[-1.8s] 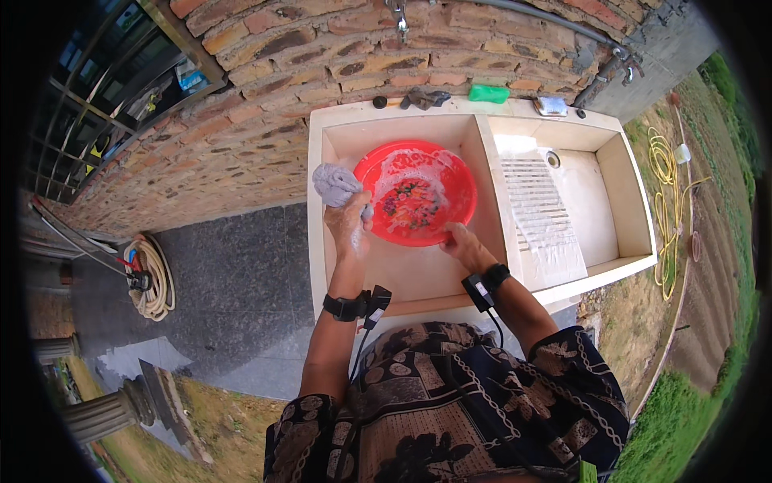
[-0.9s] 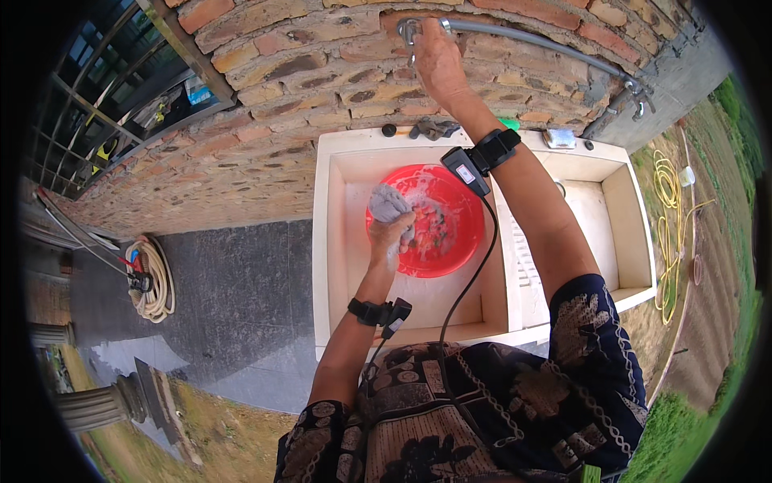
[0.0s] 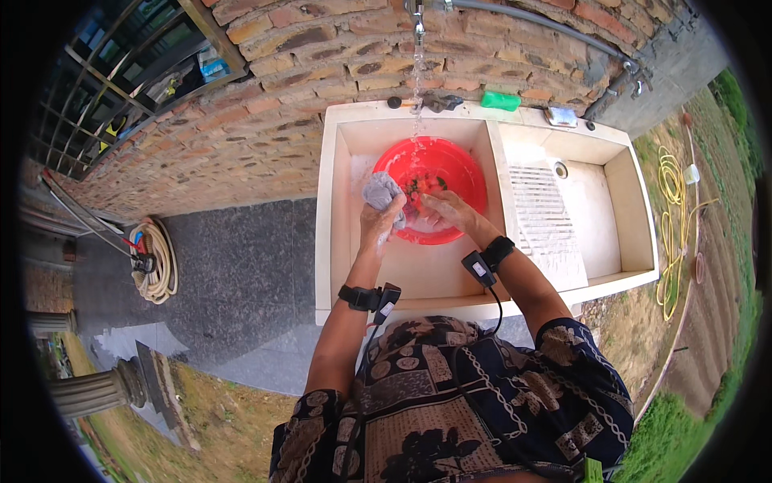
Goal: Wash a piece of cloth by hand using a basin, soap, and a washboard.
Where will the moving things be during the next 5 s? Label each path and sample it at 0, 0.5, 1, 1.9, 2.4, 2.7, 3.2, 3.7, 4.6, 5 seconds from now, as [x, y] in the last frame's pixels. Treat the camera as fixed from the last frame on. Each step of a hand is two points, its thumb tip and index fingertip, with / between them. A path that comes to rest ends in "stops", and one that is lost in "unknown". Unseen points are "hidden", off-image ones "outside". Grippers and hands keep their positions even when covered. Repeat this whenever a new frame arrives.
grey-lilac cloth: [381, 191] [405, 191] [426, 172] [440, 162] [474, 148] [462, 149] [430, 150] [425, 174] [422, 142] [429, 169]
left hand: [402, 194]/[394, 198] [412, 197]/[394, 193] [372, 177]/[374, 180] [422, 137]/[410, 146] [396, 166]/[395, 153] [368, 166]/[368, 160] [363, 164]/[350, 157] [408, 170]/[398, 177] [423, 140]/[430, 140] [420, 149]/[421, 156]
right hand: [421, 190]/[419, 202] [431, 197]/[430, 198] [485, 165]/[483, 160] [471, 123]/[470, 140] [541, 80]/[533, 87] [543, 80]/[537, 87] [471, 106]/[478, 112] [434, 189]/[444, 163] [420, 141]/[419, 135] [437, 150]/[442, 154]

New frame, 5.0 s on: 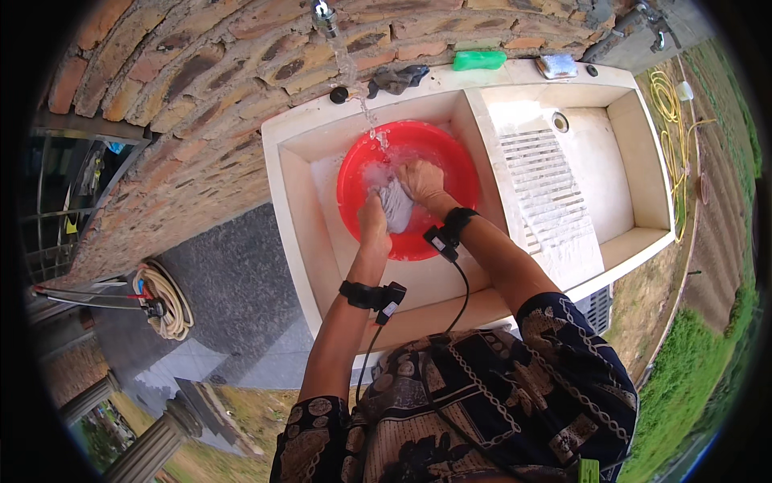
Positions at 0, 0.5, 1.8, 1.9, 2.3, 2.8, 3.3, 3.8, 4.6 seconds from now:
grey-lilac cloth: [394, 200] [394, 183] [394, 196] [396, 194] [514, 244] [614, 277] [597, 266] [613, 252] [593, 265]
left hand: [376, 183]/[382, 185] [367, 177]/[357, 189] [370, 190]/[360, 193] [374, 202]/[359, 203] [504, 249]/[496, 209] [606, 280]/[596, 269] [603, 277]/[601, 261] [607, 281]/[605, 274] [600, 250]/[586, 227]
right hand: [399, 171]/[407, 171] [412, 187]/[408, 166] [408, 211]/[401, 192] [415, 200]/[408, 178] [543, 267]/[523, 244] [640, 292]/[633, 276] [608, 269]/[608, 254] [616, 235]/[616, 214] [609, 265]/[609, 259]

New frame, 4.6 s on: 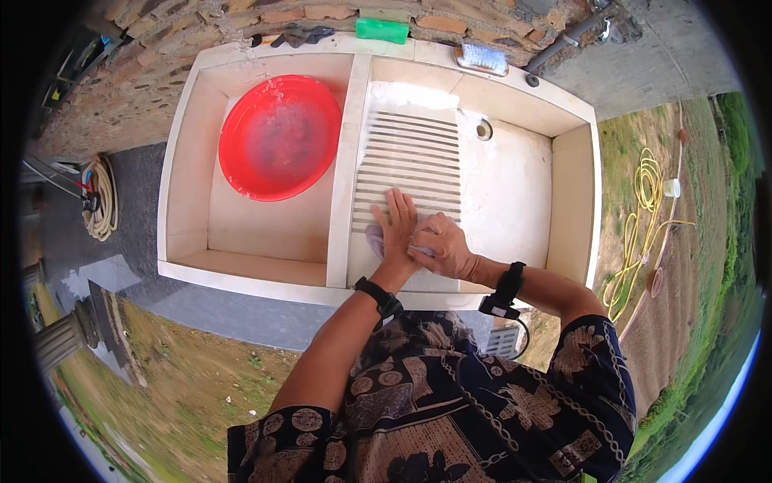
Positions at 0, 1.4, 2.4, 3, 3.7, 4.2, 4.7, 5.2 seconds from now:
grey-lilac cloth: [398, 242] [434, 188] [426, 183] [447, 181] [438, 207] [414, 234] [429, 198] [437, 188]
left hand: [429, 236]/[405, 195] [455, 203]/[425, 167] [415, 220]/[397, 189] [436, 220]/[434, 210] [456, 226]/[415, 186] [440, 217]/[409, 177] [445, 204]/[414, 167] [450, 190]/[419, 154]
right hand: [416, 247]/[413, 236] [427, 147]/[433, 140] [149, 9]/outside [452, 127]/[462, 117] [417, 151]/[423, 133] [412, 213]/[418, 203] [409, 138]/[415, 137] [415, 134]/[421, 134]

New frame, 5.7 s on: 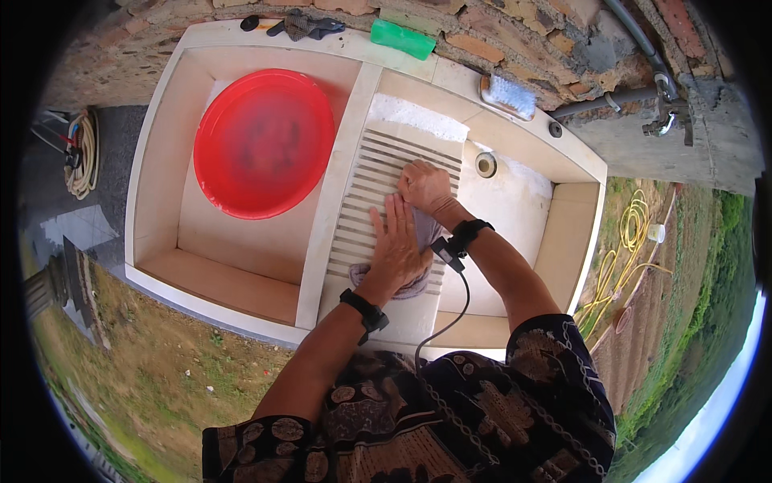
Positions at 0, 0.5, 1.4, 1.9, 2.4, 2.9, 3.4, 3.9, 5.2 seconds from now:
grey-lilac cloth: [419, 238] [423, 226] [411, 200] [425, 219] [444, 216] [593, 323] [417, 283] [416, 263] [392, 271]
left hand: [432, 245]/[404, 200] [432, 228]/[408, 186] [420, 202]/[394, 162] [435, 202]/[415, 158] [438, 235]/[423, 194] [512, 259]/[544, 250] [420, 293]/[404, 275] [424, 288]/[383, 249] [403, 265]/[366, 219]
right hand: [402, 169]/[408, 173] [406, 168]/[413, 171] [396, 205]/[408, 204] [418, 182]/[430, 184] [449, 145]/[457, 160] [669, 352]/[615, 360] [451, 214]/[463, 198] [421, 178]/[422, 165] [357, 220]/[366, 220]

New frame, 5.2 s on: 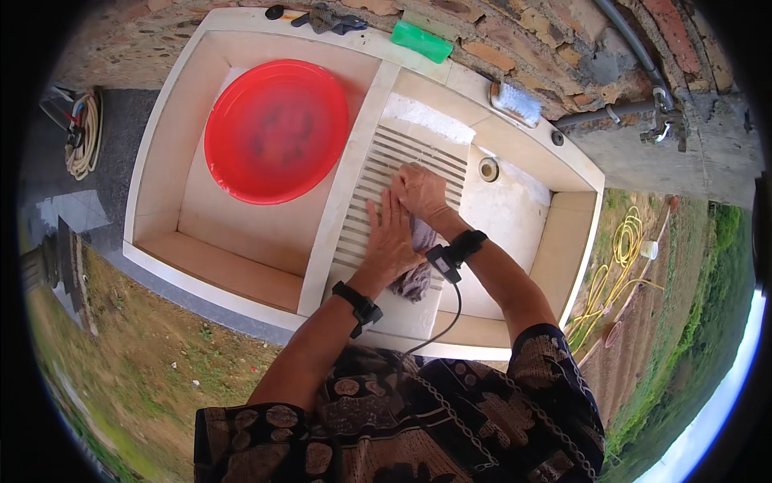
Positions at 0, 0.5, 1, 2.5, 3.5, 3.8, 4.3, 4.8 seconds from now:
grey-lilac cloth: [417, 248] [442, 228] [500, 220] [421, 250] [420, 238] [408, 243] [414, 244] [421, 241]
left hand: [427, 245]/[400, 193] [445, 249]/[418, 194] [449, 245]/[435, 242] [417, 257]/[404, 209] [426, 242]/[403, 195] [413, 243]/[398, 200] [422, 239]/[407, 192] [427, 242]/[412, 197]
right hand: [392, 192]/[400, 193] [452, 153]/[461, 156] [577, 152]/[575, 148] [406, 262]/[414, 262] [404, 161]/[410, 161] [395, 231]/[402, 231] [400, 231]/[406, 230] [408, 224]/[417, 226]

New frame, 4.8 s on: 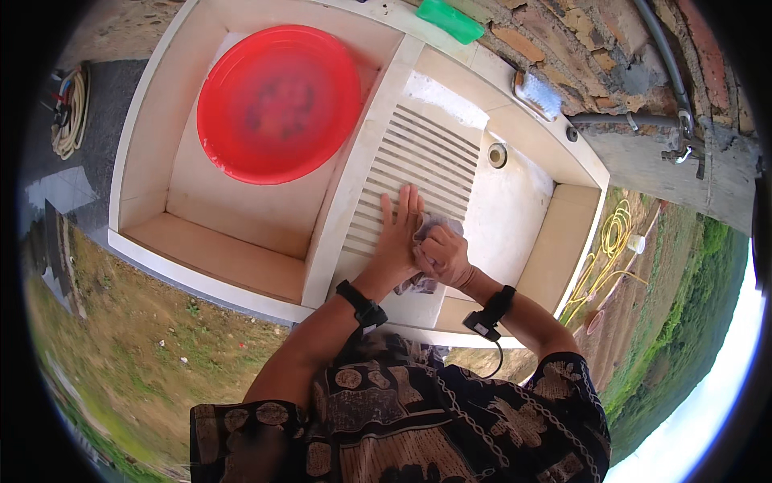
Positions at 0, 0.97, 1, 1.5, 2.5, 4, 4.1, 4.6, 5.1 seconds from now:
grey-lilac cloth: [432, 242] [425, 224] [422, 222] [414, 229] [470, 214] [498, 211] [492, 200] [494, 235] [504, 214]
left hand: [437, 242]/[421, 197] [441, 254]/[414, 202] [438, 252]/[412, 202] [428, 252]/[408, 204] [474, 213]/[462, 207] [512, 162]/[502, 174] [515, 145]/[501, 156] [500, 220]/[492, 228] [520, 196]/[510, 194]
right hand: [418, 226]/[428, 227] [420, 217]/[424, 205] [414, 239]/[417, 230] [407, 233]/[418, 230] [491, 197]/[480, 199] [508, 170]/[501, 179] [505, 159]/[501, 170] [492, 229]/[496, 227] [506, 199]/[509, 197]

